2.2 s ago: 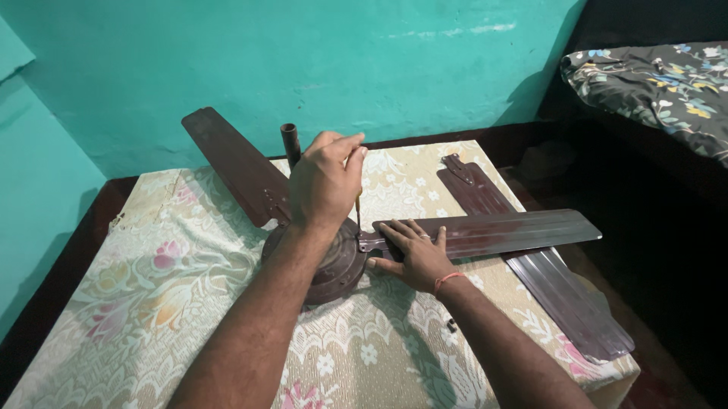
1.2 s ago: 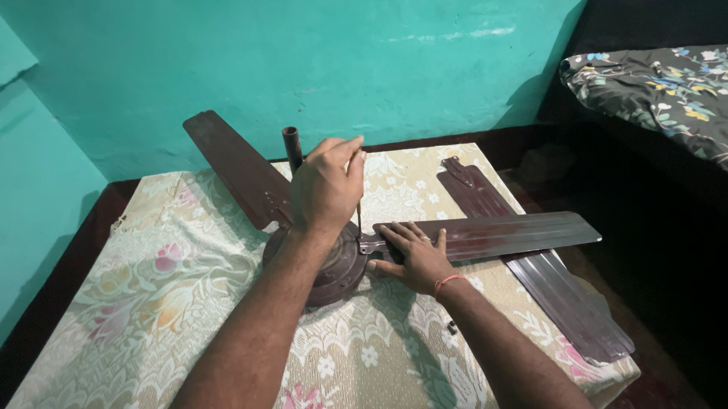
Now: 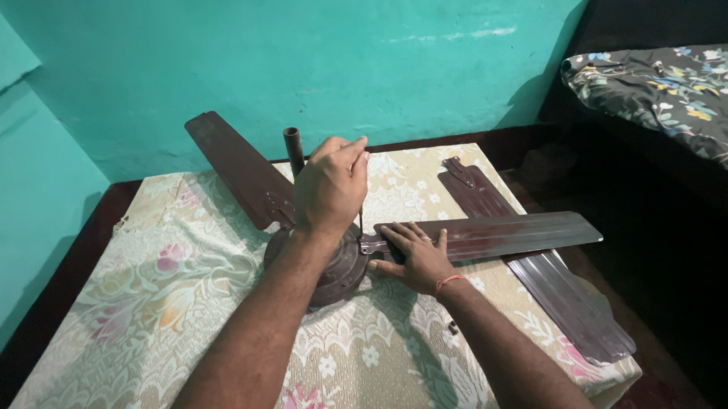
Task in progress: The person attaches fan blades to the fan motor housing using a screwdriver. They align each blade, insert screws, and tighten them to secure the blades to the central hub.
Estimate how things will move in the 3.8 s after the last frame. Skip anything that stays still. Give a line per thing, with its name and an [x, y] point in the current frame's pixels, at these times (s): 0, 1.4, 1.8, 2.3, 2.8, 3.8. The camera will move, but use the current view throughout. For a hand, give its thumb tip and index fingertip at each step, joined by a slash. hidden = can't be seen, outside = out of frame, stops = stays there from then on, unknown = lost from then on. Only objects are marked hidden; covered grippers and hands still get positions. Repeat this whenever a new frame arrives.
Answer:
right hand: [371, 270]/[381, 230] [370, 270]/[380, 230] [369, 271]/[381, 231] [370, 272]/[380, 229] [368, 271]/[377, 227] [360, 256]/[381, 228]

